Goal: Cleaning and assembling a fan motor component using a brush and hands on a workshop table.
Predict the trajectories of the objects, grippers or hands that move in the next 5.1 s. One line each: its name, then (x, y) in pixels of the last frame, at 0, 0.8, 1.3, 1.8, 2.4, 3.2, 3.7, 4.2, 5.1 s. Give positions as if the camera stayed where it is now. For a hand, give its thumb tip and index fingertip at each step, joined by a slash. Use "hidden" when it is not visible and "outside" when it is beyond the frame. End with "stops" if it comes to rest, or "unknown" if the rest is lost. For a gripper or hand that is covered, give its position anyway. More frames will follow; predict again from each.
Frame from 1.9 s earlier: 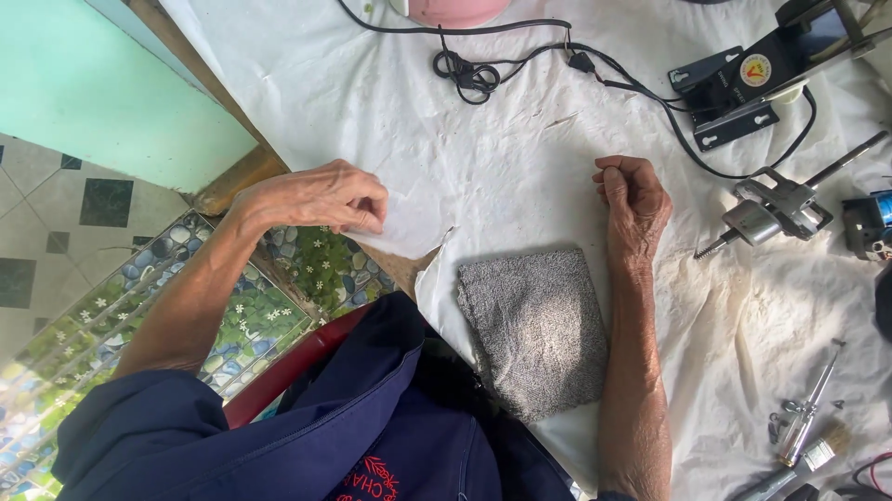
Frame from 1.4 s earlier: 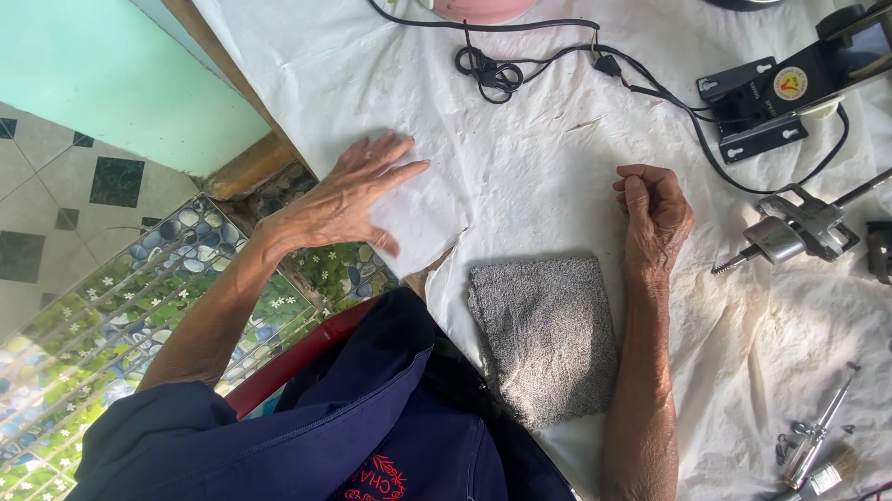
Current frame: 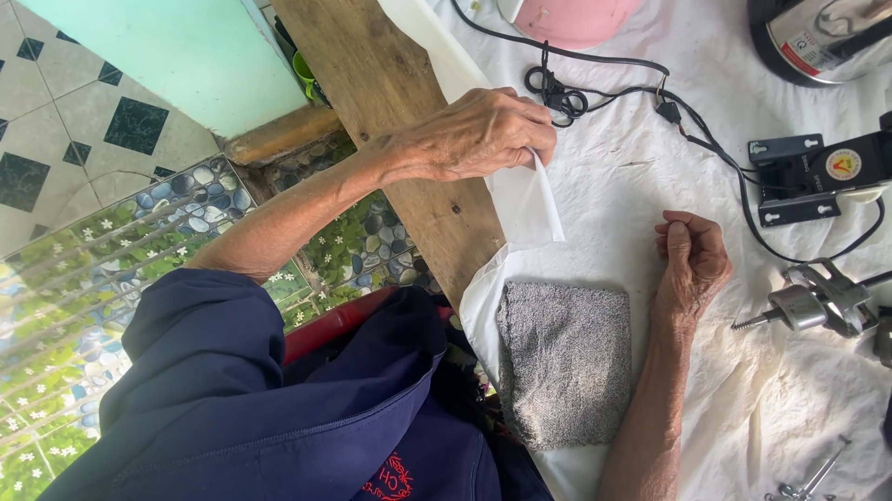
white table cover sheet: (613, 223) (582, 207) (634, 301) stops
metal motor rotor with shaft and housing: (822, 299) (822, 299) (822, 299) (822, 299) (822, 299) (822, 299) (815, 290) (780, 262) (781, 267)
left hand: (531, 159)/(532, 164) (443, 191)/(449, 185) (437, 255)/(468, 203) outside/(888, 195) (839, 126)/(832, 139) (850, 163)/(838, 150) (853, 208)/(833, 222) (881, 256)/(857, 254) (873, 233)/(849, 234)
right hand: (680, 221)/(669, 217) (679, 221)/(669, 217) (679, 220)/(669, 219) (692, 225)/(680, 213) (646, 285)/(644, 276) outside outside outside outside

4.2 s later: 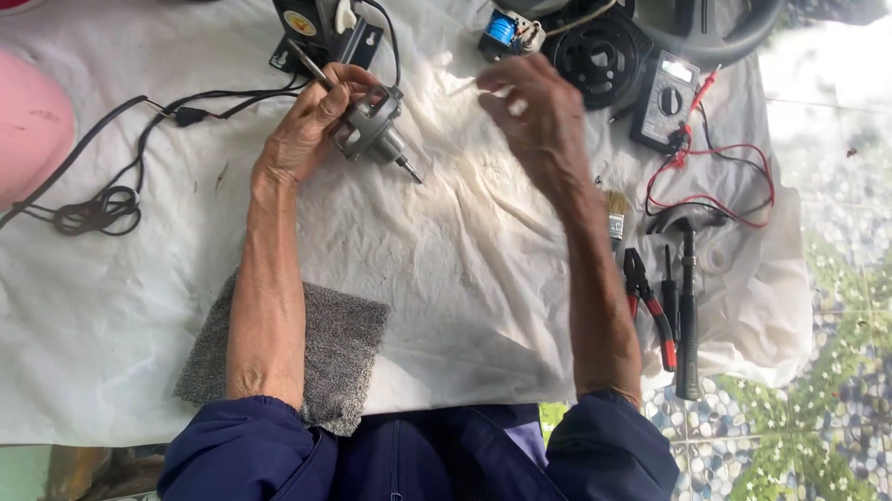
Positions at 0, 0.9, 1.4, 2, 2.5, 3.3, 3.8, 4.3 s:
metal motor rotor with shaft and housing: (369, 125) (380, 124) (390, 125) (386, 127) (387, 127) (377, 133) stops
black-handled paintbrush: (615, 230) (643, 254) (514, 153) (503, 72) (511, 121) (483, 155) (461, 168) (509, 113)
left hand: (345, 89)/(371, 81) (336, 73)/(347, 77) (342, 69)/(364, 73) (332, 70)/(361, 77) (329, 59)/(359, 88) (310, 57)/(354, 79) (312, 59)/(332, 67) (314, 57)/(330, 67)
right hand: (487, 96)/(480, 90) (662, 294)/(671, 294) (512, 146)/(509, 145) (478, 56)/(481, 55) (520, 103)/(502, 115) (486, 151)/(467, 155) (454, 154)/(442, 160) (510, 95)/(495, 111)

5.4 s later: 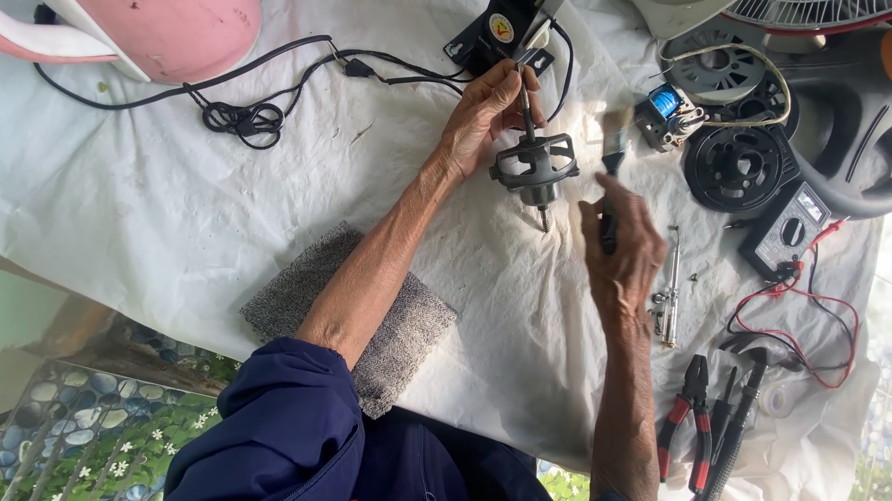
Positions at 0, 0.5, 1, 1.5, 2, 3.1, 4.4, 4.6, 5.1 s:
black-handled paintbrush: (610, 181) (667, 163) (616, 126) (640, 137) (649, 154) (641, 153) (642, 220) (626, 224) (631, 220)
left hand: (519, 73)/(532, 89) (518, 73)/(532, 86) (517, 75)/(545, 72) (528, 83)/(549, 74) (523, 82)/(526, 80) (520, 82)/(537, 78) stops
right hand: (593, 204)/(603, 182) (681, 162)/(657, 161) (630, 129)/(608, 125) (655, 116)/(637, 133) (678, 142)/(652, 148) (662, 133)/(644, 146) (661, 217)/(644, 216) (635, 219)/(627, 214) (636, 220)/(633, 215)

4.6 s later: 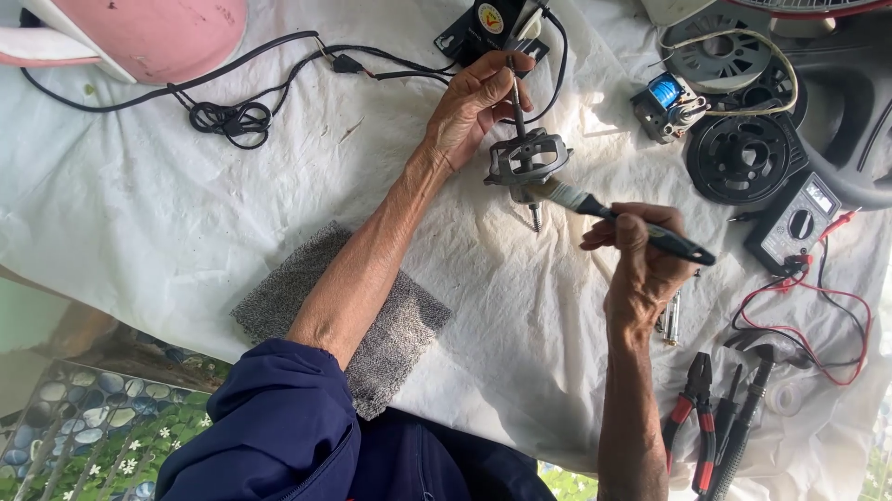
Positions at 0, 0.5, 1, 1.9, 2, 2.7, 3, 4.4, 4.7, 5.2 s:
metal motor rotor with shaft and housing: (527, 161) (528, 162) (530, 167) (519, 163) (518, 163) (511, 167) (511, 167) (526, 167) (540, 162) (547, 168)
black-handled paintbrush: (620, 220) (626, 216) (592, 228) (645, 166) (652, 158) (640, 193) (652, 208) (562, 262) stops
left hand: (509, 72)/(529, 65) (507, 71)/(531, 68) (504, 71)/(535, 65) (502, 68)/(509, 78) (500, 67)/(508, 78) (497, 71)/(507, 77) (498, 68)/(507, 76) (510, 74)/(522, 78) (509, 71)/(523, 71) (517, 77)/(530, 73)
right hand: (627, 215)/(621, 210) (629, 217)/(627, 211) (588, 230)/(582, 228) (658, 149)/(639, 157) (673, 143)/(650, 152) (659, 178)/(640, 185) (659, 196)/(647, 206) (531, 224)/(543, 224) (556, 221)/(563, 218) (565, 226)/(553, 226)

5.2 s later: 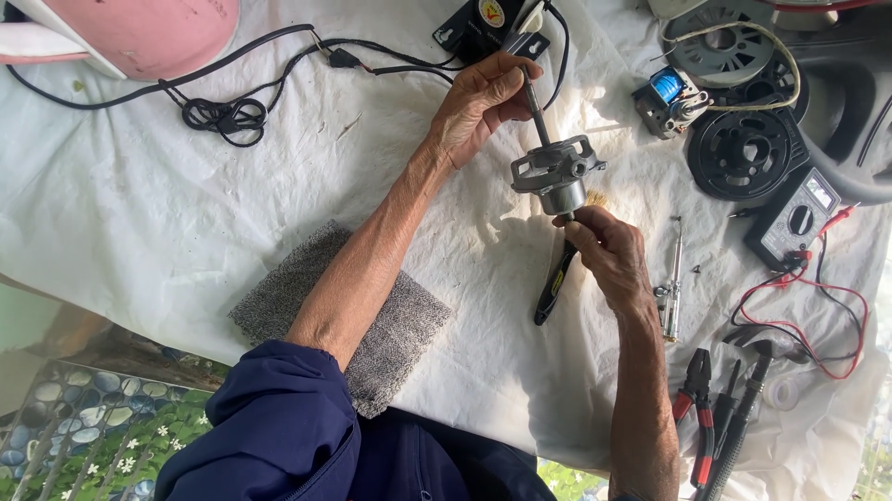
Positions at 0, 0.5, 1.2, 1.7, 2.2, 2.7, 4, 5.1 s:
metal motor rotor with shaft and housing: (555, 170) (625, 91) (602, 44) (602, 52) (634, 53) stops
black fan mounting bracket with round sticker: (496, 17) (496, 17) (496, 17) (496, 17) (496, 17) outside (607, 138) (554, 133)
black power cord with plug: (224, 118) (224, 118) (224, 118) (224, 118) (224, 118) (224, 118) (266, 97) (274, 106)
left hand: (521, 74)/(534, 70) (500, 56)/(504, 60) (469, 47)/(470, 34) (472, 50)/(474, 38) (458, 48)/(467, 35) (427, 48)/(432, 23) (490, 134)/(490, 129) (483, 142)/(493, 150)
right hand: (570, 225)/(557, 225) (616, 151)/(603, 151) (592, 100)/(585, 102) (585, 114)/(595, 108) (584, 40)/(608, 7) outside (666, 132)/(663, 108) (538, 172)/(603, 99)

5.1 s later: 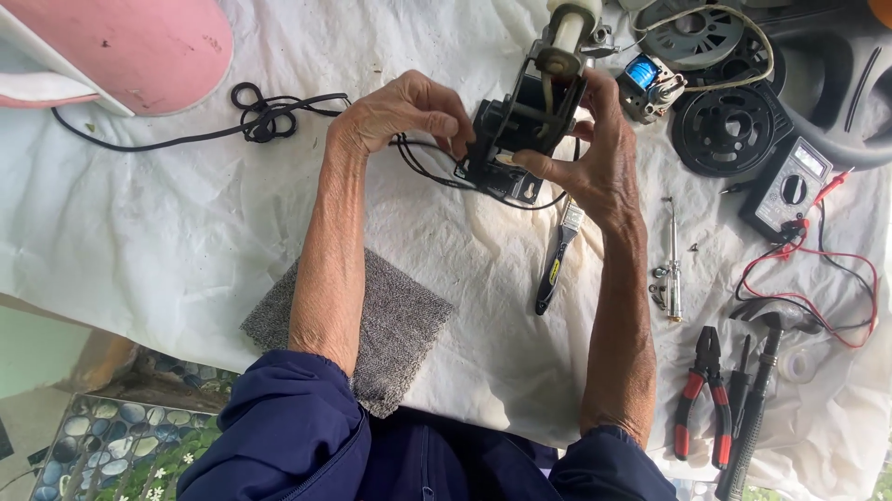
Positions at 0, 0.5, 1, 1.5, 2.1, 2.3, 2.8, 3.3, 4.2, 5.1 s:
black-handled paintbrush: (559, 253) (559, 253) (559, 253) (559, 253) (559, 253) (559, 253) (578, 258) (697, 284) (669, 341) (692, 388)
clear tester screwdriver: (673, 263) (673, 263) (673, 263) (673, 263) (673, 263) (673, 263) (673, 263) (673, 263) (659, 315) (677, 370)
left hand: (459, 130)/(472, 139) (538, 126)/(549, 38) (524, 101)/(514, 92) (511, 96)/(498, 90) (524, 97)/(507, 94) (519, 105)/(513, 90) (519, 102)/(519, 89) (527, 100)/(519, 91) (527, 97)/(523, 86) (526, 103)/(509, 95)
right hand: (515, 153)/(567, 77) (551, 150)/(578, 68) (590, 109)/(581, 131) (589, 115)/(587, 126) (596, 109)/(588, 126) (599, 126)/(596, 139) (578, 265)/(584, 251) (696, 288)/(711, 266) (648, 344)/(665, 343) (594, 116)/(586, 117)

